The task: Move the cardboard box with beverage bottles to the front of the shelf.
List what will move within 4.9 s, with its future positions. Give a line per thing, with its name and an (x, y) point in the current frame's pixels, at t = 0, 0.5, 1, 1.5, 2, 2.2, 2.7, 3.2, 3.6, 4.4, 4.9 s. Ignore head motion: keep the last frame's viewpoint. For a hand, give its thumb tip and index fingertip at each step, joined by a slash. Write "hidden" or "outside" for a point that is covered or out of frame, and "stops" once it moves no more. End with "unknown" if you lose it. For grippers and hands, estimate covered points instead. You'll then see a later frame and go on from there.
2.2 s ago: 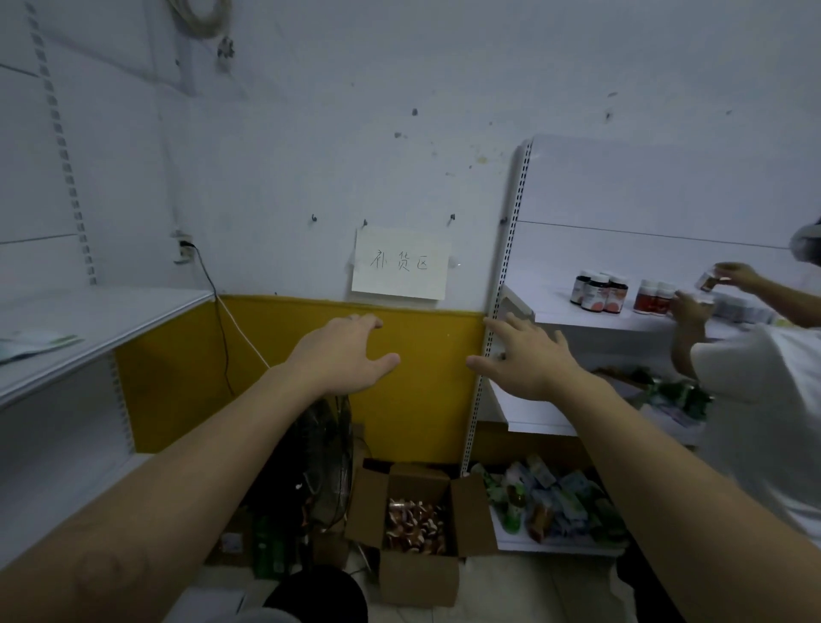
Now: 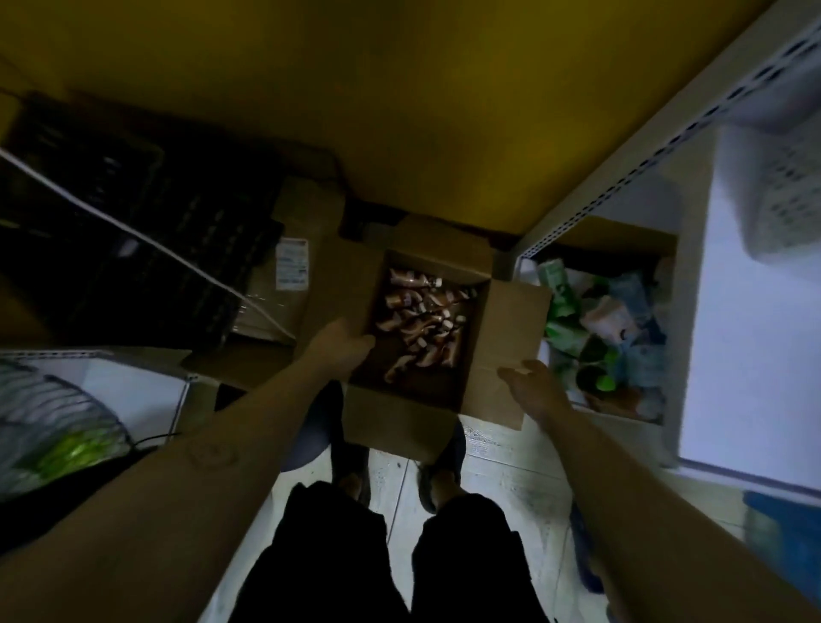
open cardboard box: (421, 337) (421, 337) (424, 335) (425, 335) (419, 355) (411, 356) (407, 397) outside outside outside outside

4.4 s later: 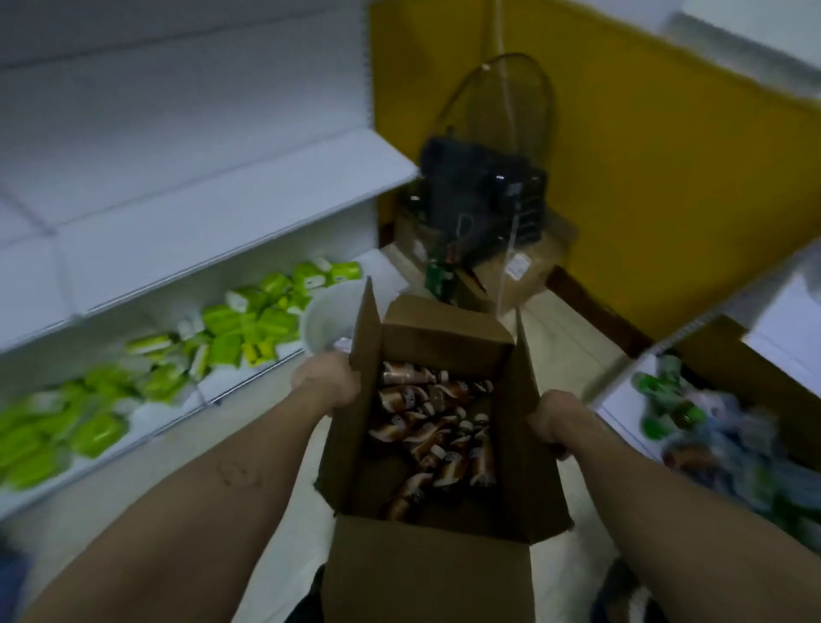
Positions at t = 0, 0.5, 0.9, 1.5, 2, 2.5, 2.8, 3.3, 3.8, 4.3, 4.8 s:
open cardboard box: (436, 443) (239, 483) (31, 570) outside outside outside outside (83, 465) (114, 502) (144, 544) (147, 543)
left hand: (356, 367)/(343, 378) (41, 508)/(29, 545) outside outside outside outside outside (27, 398)/(9, 403) (113, 424)/(98, 428) (137, 482)/(120, 482) (61, 511)/(73, 504)
right hand: (530, 419)/(539, 425) (288, 393)/(312, 393) (40, 447)/(84, 425) outside outside outside (13, 537)/outside (95, 512)/(93, 532) (118, 567)/(115, 588) (148, 609)/outside outside

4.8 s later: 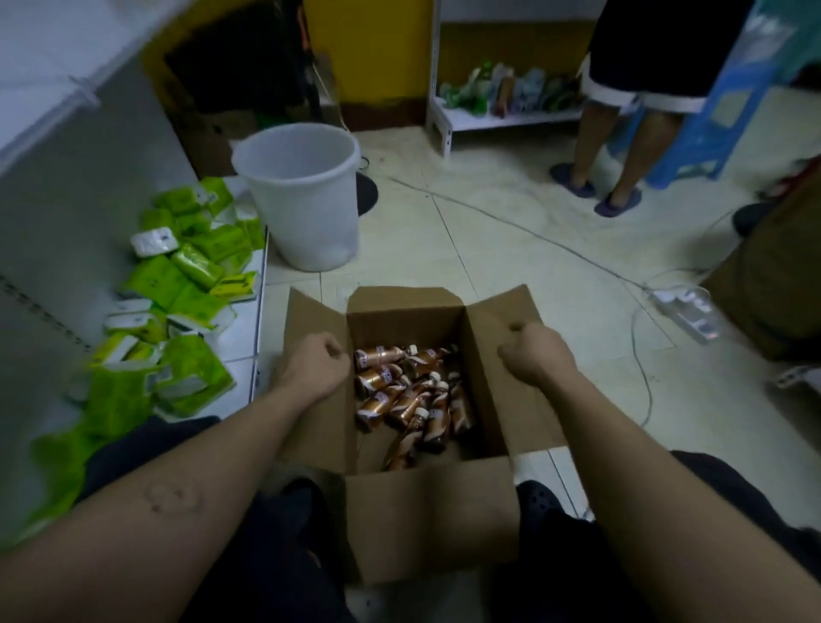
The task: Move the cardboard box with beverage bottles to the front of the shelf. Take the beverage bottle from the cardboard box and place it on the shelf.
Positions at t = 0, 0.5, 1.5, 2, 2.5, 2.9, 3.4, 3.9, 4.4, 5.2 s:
brown Nescafe bottle: (403, 448) (403, 448) (409, 392) (397, 303) (342, 1) hidden hidden outside hidden hidden
brown Nescafe bottle: (436, 423) (436, 423) (435, 410) (451, 323) (469, 44) outside hidden outside hidden hidden
left hand: (343, 353)/(339, 352) (408, 403)/(393, 395) (418, 414)/(402, 392) (416, 324)/(392, 309) (395, 47)/(336, 3) unknown
right hand: (505, 346)/(512, 328) (442, 404)/(448, 398) (415, 424)/(449, 403) (432, 343)/(446, 344) (426, 112)/(477, 65) outside outside outside unknown

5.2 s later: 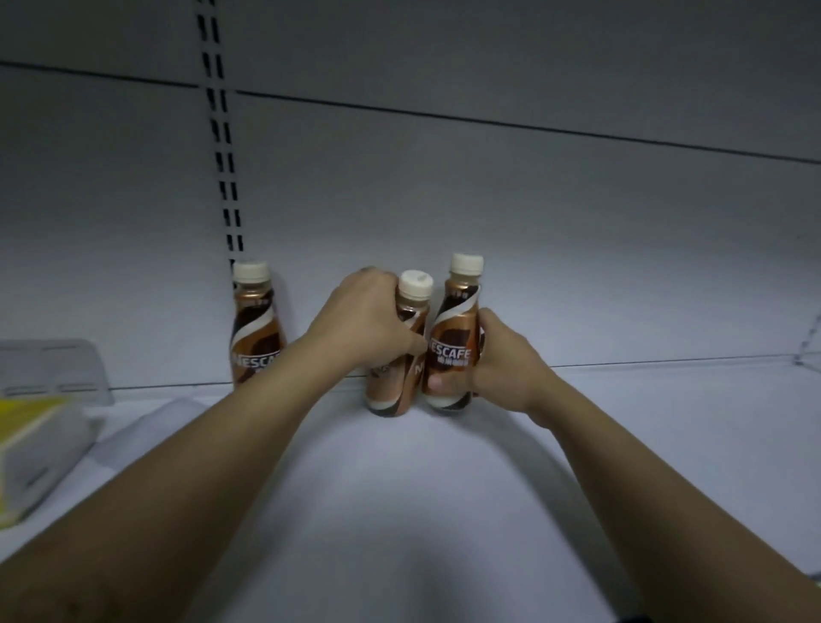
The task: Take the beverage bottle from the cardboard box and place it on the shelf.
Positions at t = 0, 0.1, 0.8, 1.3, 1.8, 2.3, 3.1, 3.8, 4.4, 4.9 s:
brown Nescafe bottle: (398, 347) (383, 339) (334, 348) (324, 346) (322, 349) (332, 352) stops
brown Nescafe bottle: (453, 337) (433, 346) (391, 340) (377, 339) (372, 339) (372, 350) stops
left hand: (426, 341)/(403, 311) (410, 331)/(388, 298) (355, 292)/(354, 261) (340, 294)/(346, 257) (330, 298)/(343, 262) (417, 298)/(427, 249) outside outside outside outside
right hand: (428, 388)/(450, 330) (410, 392)/(433, 340) (365, 380)/(387, 338) (364, 371)/(385, 335) (352, 376)/(383, 344) (394, 363)/(456, 316) outside outside outside outside

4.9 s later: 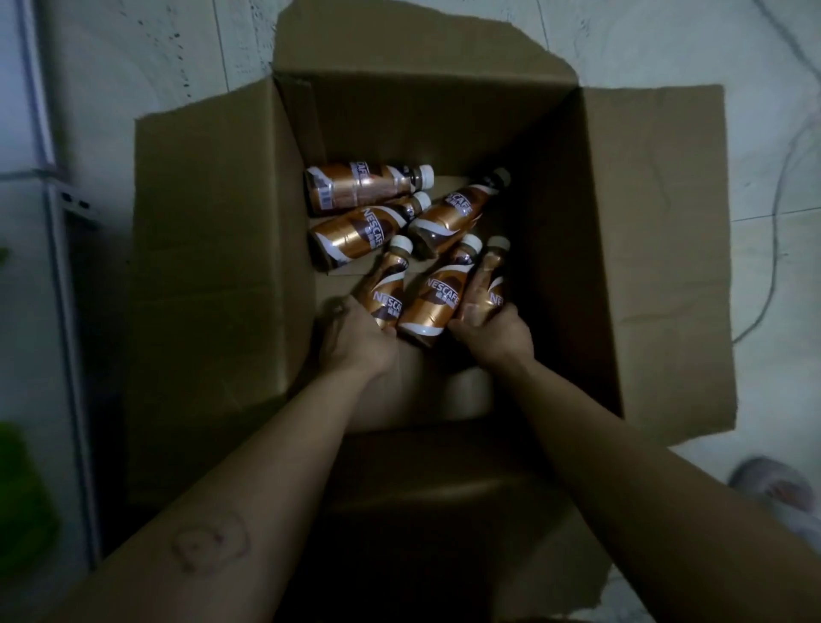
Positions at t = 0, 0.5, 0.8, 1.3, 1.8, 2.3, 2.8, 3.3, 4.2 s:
brown Nescafe bottle: (386, 289) (381, 331) (382, 338) (427, 219) hidden hidden hidden hidden hidden
brown Nescafe bottle: (484, 288) (468, 347) (488, 345) (719, 283) hidden hidden hidden hidden hidden
left hand: (392, 325)/(352, 300) (407, 365)/(374, 323) (404, 373)/(374, 336) (506, 386)/(376, 253) unknown
right hand: (453, 317)/(493, 307) (433, 377)/(459, 373) (468, 390)/(478, 377) (618, 442)/(642, 345) unknown

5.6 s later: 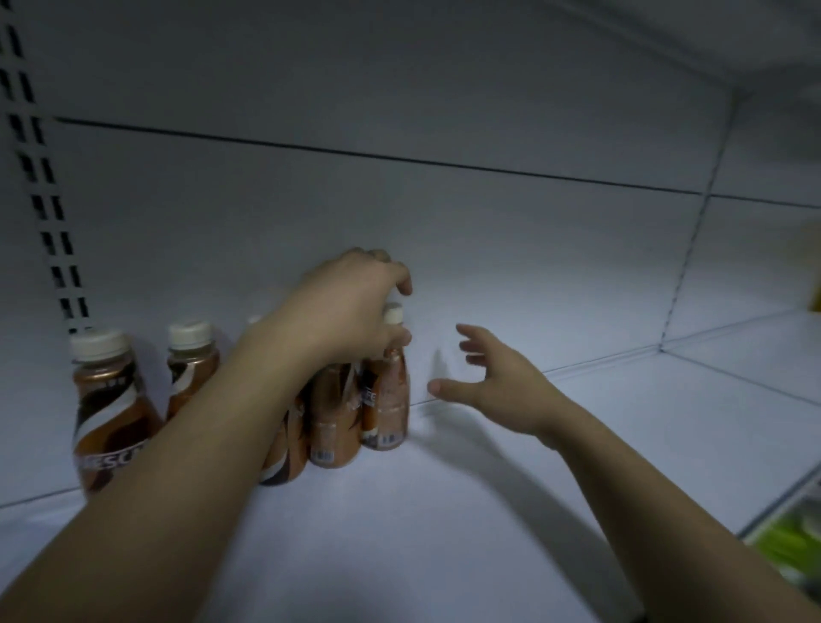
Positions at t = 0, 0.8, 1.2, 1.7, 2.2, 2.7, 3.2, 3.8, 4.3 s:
left hand: (412, 335)/(413, 287) outside outside outside outside outside outside outside outside
right hand: (426, 382)/(457, 317) outside outside outside outside outside outside outside outside

